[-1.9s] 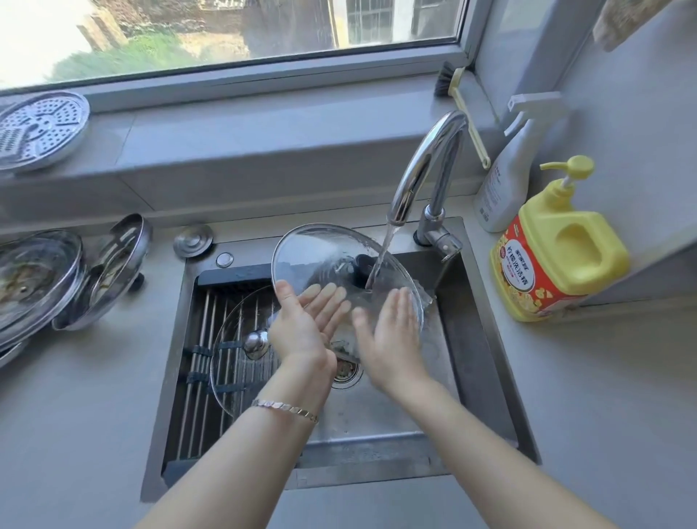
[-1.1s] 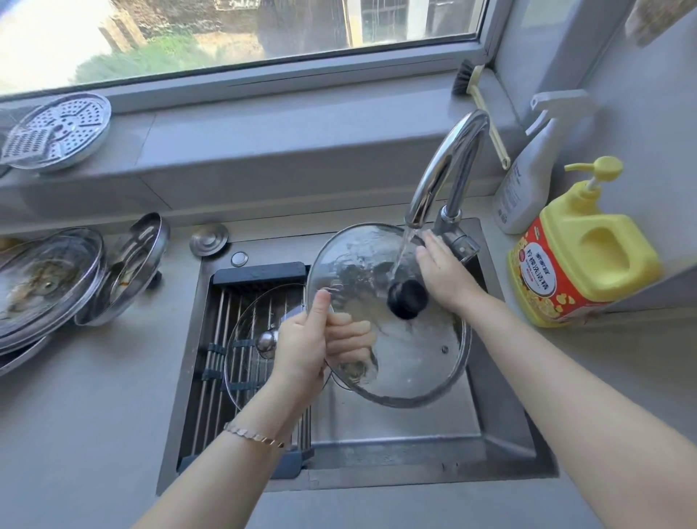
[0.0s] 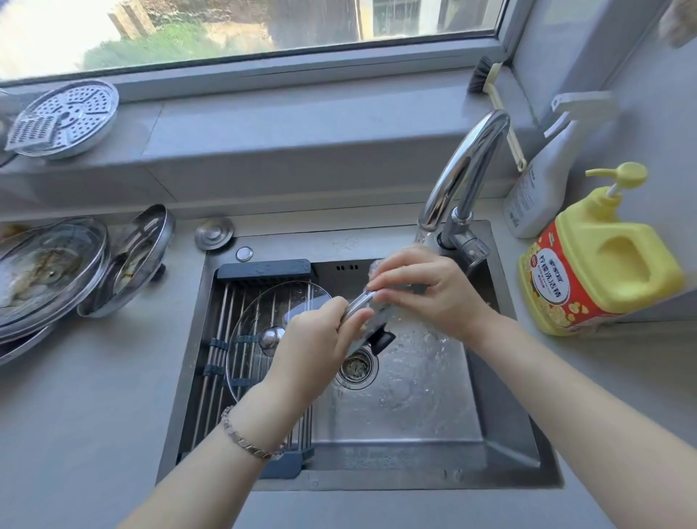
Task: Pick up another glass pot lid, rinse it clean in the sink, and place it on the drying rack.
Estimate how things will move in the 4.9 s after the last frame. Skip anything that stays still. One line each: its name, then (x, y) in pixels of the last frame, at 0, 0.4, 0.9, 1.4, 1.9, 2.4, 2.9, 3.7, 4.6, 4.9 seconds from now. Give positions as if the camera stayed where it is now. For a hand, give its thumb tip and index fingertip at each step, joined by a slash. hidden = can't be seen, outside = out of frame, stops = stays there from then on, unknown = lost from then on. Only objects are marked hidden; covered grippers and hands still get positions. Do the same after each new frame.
glass pot lid with black knob: (368, 322) (371, 320) (392, 309) (452, 299) (372, 320) (378, 323) (366, 319) (359, 330) (363, 370) (357, 382)
left hand: (370, 309)/(344, 328) (339, 292)/(343, 320) (305, 287)/(333, 300) (359, 297)/(388, 316) (310, 265)/(319, 295) (322, 261)/(332, 291) (305, 255)/(318, 287) (348, 268)/(340, 301) (372, 308)/(354, 336) (296, 305)/(312, 341)
right hand: (372, 293)/(366, 283) (426, 262)/(422, 253) (472, 275)/(457, 304) (517, 245)/(508, 273) (433, 293)/(430, 301) (390, 286)/(397, 294) (390, 279)/(385, 297) (445, 266)/(441, 254) (395, 373)/(385, 343) (373, 351)/(381, 358)

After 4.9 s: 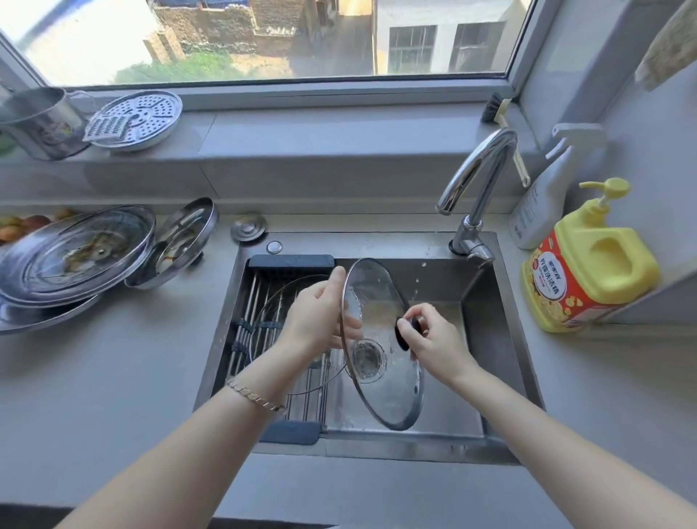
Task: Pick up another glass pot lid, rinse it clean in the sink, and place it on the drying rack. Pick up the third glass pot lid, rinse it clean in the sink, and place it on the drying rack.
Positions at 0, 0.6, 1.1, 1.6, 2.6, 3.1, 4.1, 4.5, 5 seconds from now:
glass pot lid with black knob: (383, 342) (362, 354) (292, 338) (289, 356) (280, 348) stops
large glass pot lid with metal loop handle: (94, 250) (94, 250) (94, 250) (94, 250) (97, 251) (87, 235) (409, 301) (403, 292) (386, 298)
left hand: (341, 268)/(351, 301) (257, 343)/(263, 336) (201, 364)/(206, 366) (194, 358)/(202, 359) (96, 270)/(94, 265) (64, 276)/(49, 263) (325, 278)/(348, 278) (340, 252)/(356, 253) (319, 257)/(340, 258)
right hand: (397, 321)/(404, 325) (372, 329)/(377, 338) (274, 342)/(282, 323) (264, 365)/(272, 349) (164, 248)/(163, 255) (171, 224)/(184, 235) (472, 278)/(467, 296) (489, 261)/(466, 235) (477, 262)/(471, 262)

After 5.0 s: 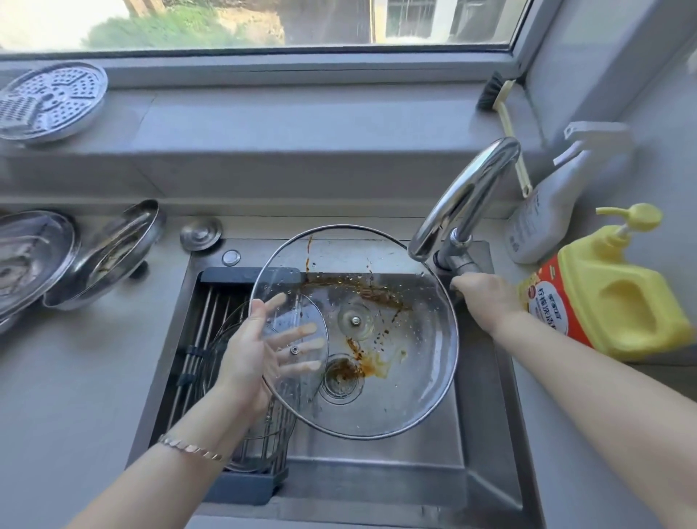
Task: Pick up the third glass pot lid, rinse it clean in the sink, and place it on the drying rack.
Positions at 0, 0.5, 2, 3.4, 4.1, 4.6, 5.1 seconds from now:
large glass pot lid with metal loop handle: (354, 330) (356, 338) (407, 390) (356, 324) (351, 308) (334, 330) (344, 329)
left hand: (261, 298)/(290, 294) (264, 303)/(293, 302) (302, 329)/(333, 328) (260, 306)/(283, 299) (243, 295)/(270, 287) (284, 272)/(308, 285) (277, 295)/(295, 304)
right hand: (463, 288)/(457, 285) (475, 291)/(461, 287) (312, 348)/(324, 284) (325, 409)/(346, 329) (318, 413)/(317, 344) (375, 396)/(391, 356) (374, 338)/(407, 311)

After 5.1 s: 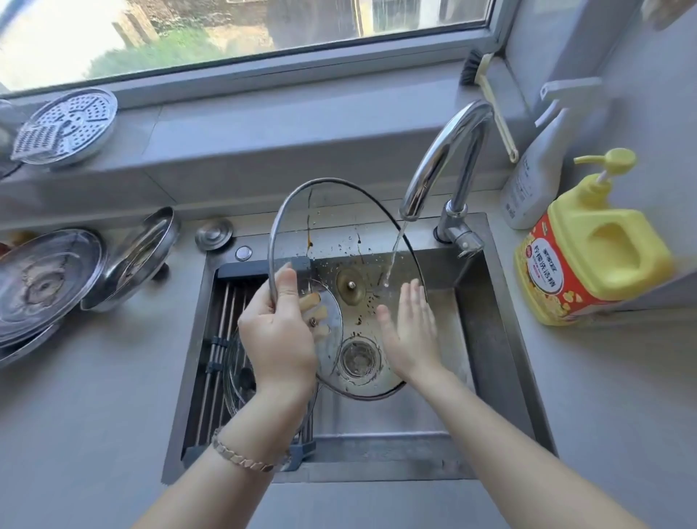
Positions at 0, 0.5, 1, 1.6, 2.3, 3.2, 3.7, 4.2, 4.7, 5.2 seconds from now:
large glass pot lid with metal loop handle: (347, 288) (398, 342) (430, 357) (392, 298) (418, 338) (388, 328) (395, 336) (385, 327) (382, 325) (382, 307)
left hand: (285, 262)/(301, 267) (316, 305)/(333, 313) (338, 314)/(360, 332) (299, 286)/(322, 289) (361, 294)/(365, 304) (347, 282)/(375, 304) (340, 279)/(378, 309) (325, 268)/(359, 298) (339, 282)/(369, 305) (328, 263)/(360, 290)
right hand: (380, 305)/(410, 281) (347, 297)/(372, 261) (336, 313)/(344, 268) (335, 382)/(317, 337) (425, 398)/(381, 353) (376, 254)/(376, 221) (370, 243)/(390, 218) (328, 293)/(323, 246) (392, 245)/(413, 235) (333, 289)/(341, 246)

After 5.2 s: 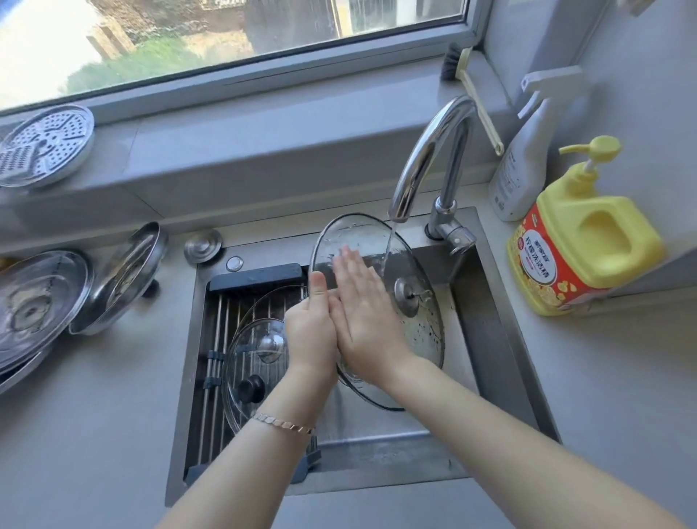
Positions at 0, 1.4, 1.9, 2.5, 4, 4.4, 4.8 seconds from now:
large glass pot lid with metal loop handle: (378, 311) (341, 286) (318, 283) (296, 278) (359, 327) (413, 337) (436, 301)
left hand: (319, 270)/(354, 295) (256, 281)/(303, 285) (226, 286)/(275, 287) (204, 293)/(251, 288) (261, 288)/(303, 314) (304, 319)/(339, 338) (337, 313)/(359, 329)
right hand: (326, 297)/(332, 252) (330, 348)/(343, 287) (345, 346)/(358, 293) (387, 312)/(375, 293) (360, 256)/(345, 233) (482, 260)/(473, 271) (492, 223)/(486, 229)

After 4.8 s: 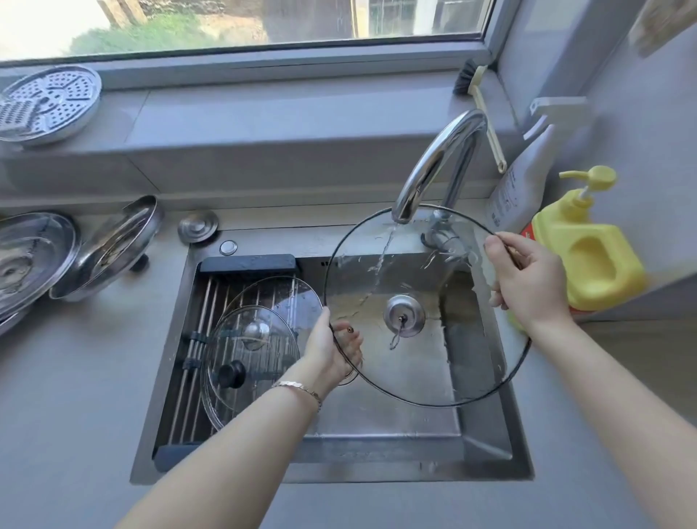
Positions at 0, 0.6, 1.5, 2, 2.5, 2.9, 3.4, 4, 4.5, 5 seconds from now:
large glass pot lid with metal loop handle: (427, 305) (348, 332) (367, 326) (398, 338) (376, 314) (334, 324) (389, 360) (416, 331) (357, 326) (334, 330)
left hand: (328, 307)/(348, 325) (273, 272)/(281, 303) (293, 267)/(305, 295) (296, 313)/(311, 333) (285, 289)/(297, 309) (266, 269)/(273, 299) (347, 302)/(336, 338) (337, 342)/(355, 349) (303, 277)/(309, 277) (320, 279)/(324, 279)
right hand: (489, 235)/(483, 240) (429, 297)/(414, 311) (450, 257)/(445, 272) (456, 273)/(458, 295) (454, 273)/(449, 271) (421, 309)/(393, 322) (445, 382)/(422, 341) (468, 294)/(450, 269) (439, 317)/(441, 300) (418, 279)/(417, 269)

